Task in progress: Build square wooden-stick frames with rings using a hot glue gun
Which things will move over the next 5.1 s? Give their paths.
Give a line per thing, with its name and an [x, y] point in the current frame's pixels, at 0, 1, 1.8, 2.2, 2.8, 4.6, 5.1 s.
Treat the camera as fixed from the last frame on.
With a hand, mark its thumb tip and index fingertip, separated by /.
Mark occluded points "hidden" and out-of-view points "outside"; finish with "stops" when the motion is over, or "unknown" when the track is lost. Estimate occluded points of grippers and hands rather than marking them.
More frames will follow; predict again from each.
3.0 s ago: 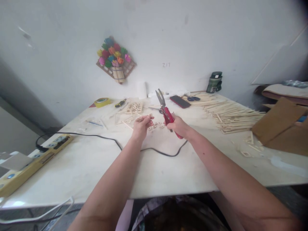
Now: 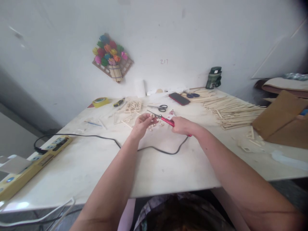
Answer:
red-handled shears: [166, 120] [164, 120] [190, 112] [194, 112] [196, 119] stops
large square wooden-stick frame: [130, 121] [130, 121] [130, 121] [130, 121] [130, 121] [137, 121] [137, 121]
small wooden ring: [153, 116] [152, 117] [155, 119] [155, 120] [155, 121] [161, 129] [160, 133]
left hand: [153, 117]/[154, 118] [150, 116]/[151, 118] [154, 118]/[155, 120] [155, 120]/[154, 121] [156, 121]/[155, 123] [126, 123]/[125, 124] [127, 125]/[126, 125]
right hand: [174, 129]/[172, 125] [171, 127]/[170, 123] [187, 119]/[196, 115] [194, 120]/[200, 116] [190, 121]/[196, 116] [162, 129]/[160, 129] [161, 133]/[160, 133]

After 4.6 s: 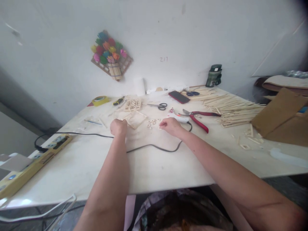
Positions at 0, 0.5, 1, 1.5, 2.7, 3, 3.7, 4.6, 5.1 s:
white hot glue gun: [179, 118] [179, 118] [179, 118] [172, 119] [171, 113] [166, 118] [164, 122] stops
large square wooden-stick frame: [136, 119] [136, 119] [138, 108] [142, 106] [143, 108] [147, 109] [149, 112] stops
left hand: [126, 122]/[125, 123] [127, 123]/[126, 123] [132, 113]/[131, 116] [137, 111]/[134, 114] [140, 114]/[140, 118] [144, 116]/[143, 119] [146, 118]/[144, 120] stops
right hand: [161, 127]/[159, 127] [160, 131]/[159, 131] [162, 129]/[160, 131] [181, 117]/[180, 112] [172, 116]/[171, 115] [167, 119]/[167, 123] [165, 125]/[168, 128] stops

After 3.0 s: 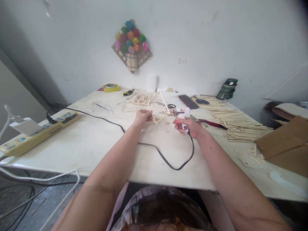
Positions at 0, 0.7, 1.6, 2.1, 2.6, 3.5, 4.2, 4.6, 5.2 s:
white hot glue gun: [183, 116] [179, 120] [178, 120] [179, 120] [179, 119] [186, 115] [183, 120] [183, 120] [188, 121]
right hand: [177, 119]/[175, 123] [173, 124]/[174, 128] [171, 125]/[174, 128] [172, 125]/[175, 128] [172, 126]/[176, 129] [178, 118]/[181, 122] [183, 124]/[183, 120] [182, 120]/[181, 115] [166, 131]/[166, 132]

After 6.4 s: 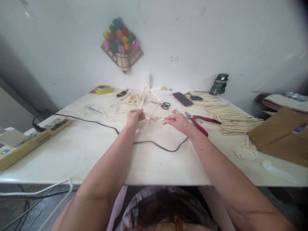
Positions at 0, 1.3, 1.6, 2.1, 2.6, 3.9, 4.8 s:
large square wooden-stick frame: [149, 103] [145, 101] [146, 105] [144, 103] [144, 103] [167, 109] [168, 110]
small wooden ring: [164, 121] [161, 119] [157, 121] [159, 120] [160, 120] stops
left hand: [144, 110]/[142, 112] [145, 109]/[144, 112] [148, 111]/[149, 113] [144, 110]/[143, 112] [143, 110]/[143, 112] [157, 112]/[155, 116] [158, 112]/[156, 116]
right hand: [165, 121]/[162, 122] [163, 119]/[161, 117] [158, 121]/[159, 120] [160, 122]/[161, 120] [161, 119]/[161, 119] [164, 116]/[166, 117] [163, 116]/[165, 117]

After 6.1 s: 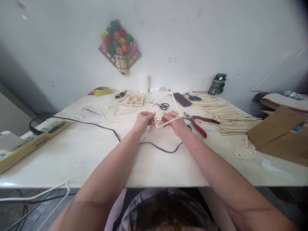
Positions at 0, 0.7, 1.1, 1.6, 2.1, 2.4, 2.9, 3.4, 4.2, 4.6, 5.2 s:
large square wooden-stick frame: [166, 110] [167, 111] [167, 111] [168, 112] [167, 111] [167, 111] [168, 112] [168, 112] [166, 111] [161, 108] [160, 106]
left hand: [156, 113]/[154, 118] [156, 114]/[154, 118] [156, 114]/[154, 118] [157, 115]/[155, 118] [157, 115]/[155, 118] [157, 115]/[156, 118] [157, 115]/[155, 118] [157, 116]/[155, 119] [156, 114]/[154, 117] [153, 111]/[150, 114] [151, 109]/[149, 112]
right hand: [164, 114]/[164, 119] [161, 119]/[160, 117] [160, 119]/[159, 117] [160, 120]/[158, 118] [162, 121]/[158, 116] [161, 121]/[158, 116] [160, 120]/[158, 118] [160, 121]/[158, 119] [161, 121]/[158, 115] [171, 114]/[168, 111] [173, 108]/[171, 111]

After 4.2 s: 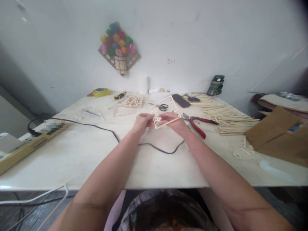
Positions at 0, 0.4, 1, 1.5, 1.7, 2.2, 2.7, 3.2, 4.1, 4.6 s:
large square wooden-stick frame: [166, 112] [160, 109] [159, 107] [162, 107] [162, 108] [162, 107] [160, 107] [159, 106] [158, 107] [152, 105]
small wooden ring: [157, 119] [154, 118] [154, 118] [158, 119] [158, 119] [158, 118] [158, 118] [157, 117] [157, 117] [152, 115]
left hand: [155, 115]/[153, 118] [152, 112]/[149, 115] [151, 110]/[148, 113] [155, 113]/[155, 117] [156, 114]/[156, 119] [156, 114]/[155, 119] [156, 114]/[155, 118] [156, 113]/[154, 118] [157, 113]/[155, 118] [151, 110]/[150, 115]
right hand: [160, 122]/[158, 116] [170, 115]/[167, 112] [172, 109]/[170, 112] [175, 108]/[173, 111] [175, 108]/[173, 111] [177, 106]/[177, 105] [164, 115]/[160, 115] [168, 112]/[165, 113] [163, 117]/[162, 119] [170, 112]/[168, 114]

